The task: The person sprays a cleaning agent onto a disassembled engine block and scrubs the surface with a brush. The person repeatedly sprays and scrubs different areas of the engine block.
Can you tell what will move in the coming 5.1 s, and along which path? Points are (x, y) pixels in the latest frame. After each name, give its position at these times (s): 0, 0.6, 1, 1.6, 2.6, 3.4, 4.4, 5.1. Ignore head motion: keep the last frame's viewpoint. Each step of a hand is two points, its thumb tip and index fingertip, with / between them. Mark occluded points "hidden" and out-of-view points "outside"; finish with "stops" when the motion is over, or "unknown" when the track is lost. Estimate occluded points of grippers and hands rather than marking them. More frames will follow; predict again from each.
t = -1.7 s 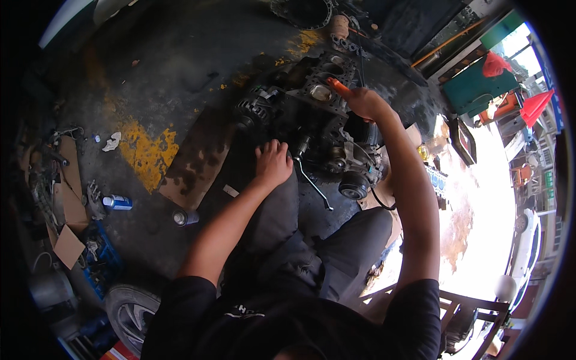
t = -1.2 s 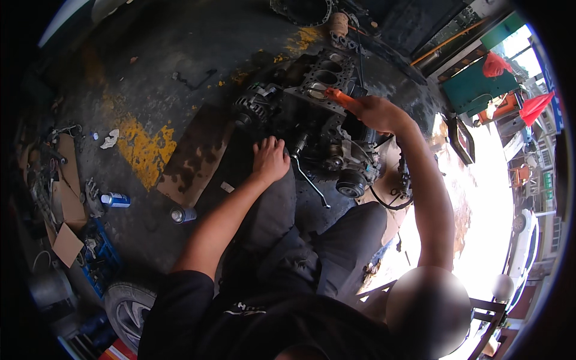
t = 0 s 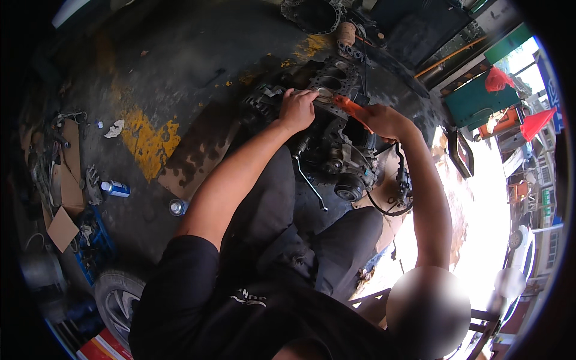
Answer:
orange air blow gun: (354, 109) (369, 119) (368, 119) (370, 123) (376, 126) (365, 123) (371, 113) (379, 117)
left hand: (309, 104)/(315, 92) (318, 120)/(327, 102) (318, 123)/(329, 102) (319, 122)/(326, 101) (320, 114)/(321, 101) (294, 139)/(289, 143) (295, 142)/(287, 150) (310, 157)/(303, 158)
right hand: (355, 111)/(362, 121) (371, 123)/(379, 137) (371, 123)/(379, 133) (375, 127)/(378, 132) (379, 131)/(381, 132) (370, 127)/(373, 131) (373, 118)/(379, 127) (385, 118)/(387, 127)

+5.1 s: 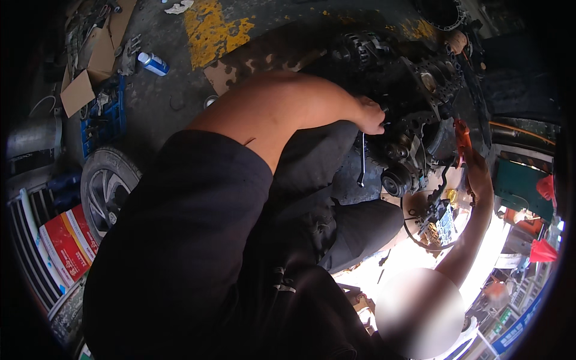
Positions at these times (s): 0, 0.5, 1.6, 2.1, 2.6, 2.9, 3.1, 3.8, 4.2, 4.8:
orange air blow gun: (464, 141) hidden (455, 143) (456, 136) (457, 125) (456, 123) (457, 126) (459, 133) (459, 126) (460, 120)
left hand: (381, 130)/(371, 126) (383, 199)/(381, 190) (351, 22)/(341, 12) (359, 29)/(346, 24) (358, 31)/(349, 27) stops
right hand: (469, 147)/(463, 155) (472, 156)/(464, 160) (456, 152)/(452, 158) (455, 147)/(452, 155) (458, 134)/(455, 144) (458, 132)/(455, 141) (458, 134)/(456, 143) (460, 142)/(457, 150) (458, 134)/(457, 143) (460, 127)/(459, 135)

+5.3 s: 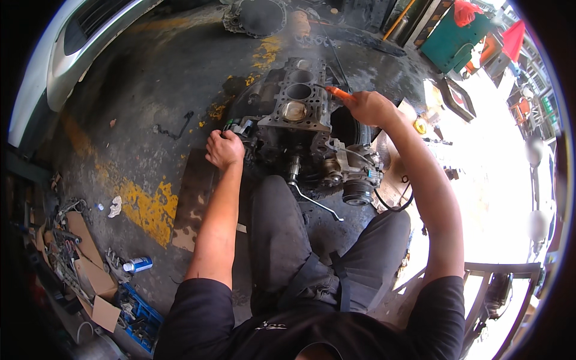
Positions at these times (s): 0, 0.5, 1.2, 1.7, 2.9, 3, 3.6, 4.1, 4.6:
orange air blow gun: (342, 94) (342, 93) (336, 92) (322, 88) (309, 89) stops
right hand: (345, 101)/(353, 103) (346, 99)/(353, 102) (340, 98)/(348, 101) (329, 94)/(331, 100) (315, 95)/(320, 98) (316, 96)/(319, 97) (316, 93)/(326, 99) (320, 91)/(305, 80) (314, 96)/(325, 103)

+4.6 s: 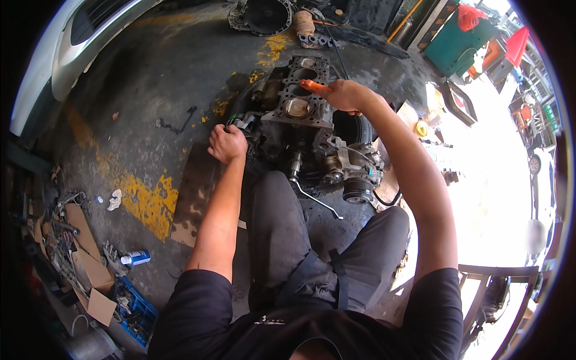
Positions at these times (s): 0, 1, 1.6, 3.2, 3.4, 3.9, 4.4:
right hand: (320, 93)/(330, 101) (321, 102)/(334, 107) (331, 90)/(317, 82) (320, 88)/(331, 94) (319, 89)/(329, 92) (317, 89)/(327, 92) (316, 85)/(326, 87)

